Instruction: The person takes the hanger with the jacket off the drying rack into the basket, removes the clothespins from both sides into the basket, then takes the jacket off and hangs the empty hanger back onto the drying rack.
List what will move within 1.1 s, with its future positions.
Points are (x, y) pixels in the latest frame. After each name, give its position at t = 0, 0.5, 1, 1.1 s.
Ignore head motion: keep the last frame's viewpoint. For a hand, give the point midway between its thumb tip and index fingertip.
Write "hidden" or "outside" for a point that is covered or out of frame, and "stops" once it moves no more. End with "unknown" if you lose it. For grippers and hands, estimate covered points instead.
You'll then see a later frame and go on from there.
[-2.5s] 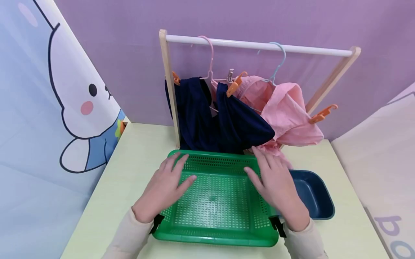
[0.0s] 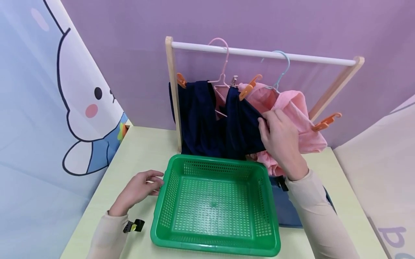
navy jacket: (217, 126) (221, 124) (230, 127) (233, 129)
pink hanger: (220, 92) (228, 89) (245, 98) (247, 102)
orange clothespin: (250, 87) (258, 86) (280, 98) (287, 103)
orange clothespin: (182, 81) (185, 74) (196, 80) (199, 82)
right hand: (260, 118) (268, 117) (287, 131) (292, 134)

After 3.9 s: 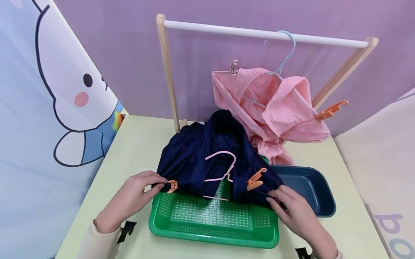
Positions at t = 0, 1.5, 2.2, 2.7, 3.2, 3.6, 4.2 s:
orange clothespin: (255, 180) (258, 182) (282, 173) (299, 175) (299, 180) (289, 187) (289, 187)
right hand: (267, 200) (263, 183) (288, 177) (299, 179) (299, 182) (298, 180) (271, 185)

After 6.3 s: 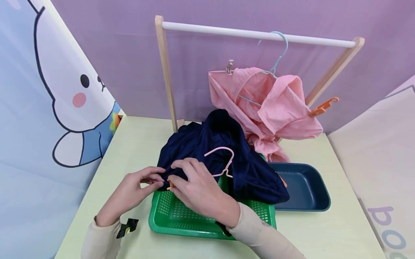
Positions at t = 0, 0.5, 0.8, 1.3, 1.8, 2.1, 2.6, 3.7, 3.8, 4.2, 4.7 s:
pink hanger: (225, 173) (228, 165) (225, 167) (223, 177) (224, 177) (224, 178) (224, 178) (224, 176) stops
orange clothespin: (171, 185) (188, 191) (212, 190) (266, 167) (293, 166) (293, 172) (302, 189) stops
left hand: (160, 178) (160, 179) (160, 179) (160, 179) (160, 180) (160, 179) (160, 179) (163, 183) (164, 184) (176, 182) (181, 179)
right hand: (168, 184) (188, 192) (214, 190) (271, 169) (292, 166) (292, 172) (294, 173) (256, 188) (256, 188) (255, 186) (257, 185)

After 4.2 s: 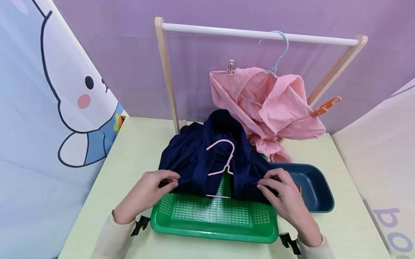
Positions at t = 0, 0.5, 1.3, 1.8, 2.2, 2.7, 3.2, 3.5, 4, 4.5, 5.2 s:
pink hanger: (226, 174) (226, 174) (225, 171) (214, 165) (205, 163) (199, 158) (196, 155) (196, 154) (193, 152) (197, 155) (197, 155)
left hand: (177, 182) (182, 179) (200, 166) (188, 161) (180, 159) (175, 156) (172, 154) stops
right hand: (256, 186) (258, 185) (256, 182) (253, 184) (264, 183) (281, 183) (288, 188) (287, 189) (286, 190) (261, 195) (264, 189)

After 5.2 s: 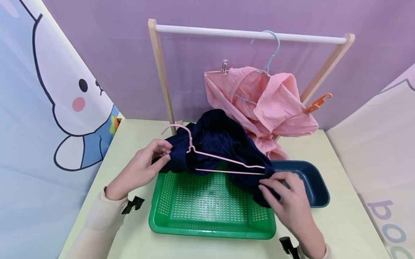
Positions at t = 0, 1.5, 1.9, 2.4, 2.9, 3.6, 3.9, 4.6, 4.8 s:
navy jacket: (220, 152) (218, 153) (219, 155) (209, 153) (213, 153) (217, 154) stops
pink hanger: (193, 155) (190, 151) (199, 156) (223, 165) (245, 168) (285, 171) (293, 168) (267, 126) (258, 112)
left hand: (168, 154) (167, 151) (174, 154) (194, 162) (213, 165) (214, 173) (200, 172) (160, 172) (158, 172)
right hand: (260, 185) (269, 182) (263, 176) (228, 163) (244, 168) (287, 169) (296, 166) (268, 120) (261, 105)

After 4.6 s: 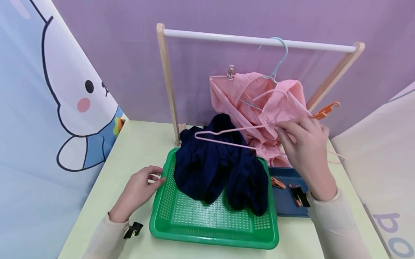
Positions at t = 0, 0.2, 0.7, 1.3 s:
pink hanger: (272, 132) (264, 118) (243, 90) (216, 75)
right hand: (274, 127) (267, 111) (246, 83) (223, 72)

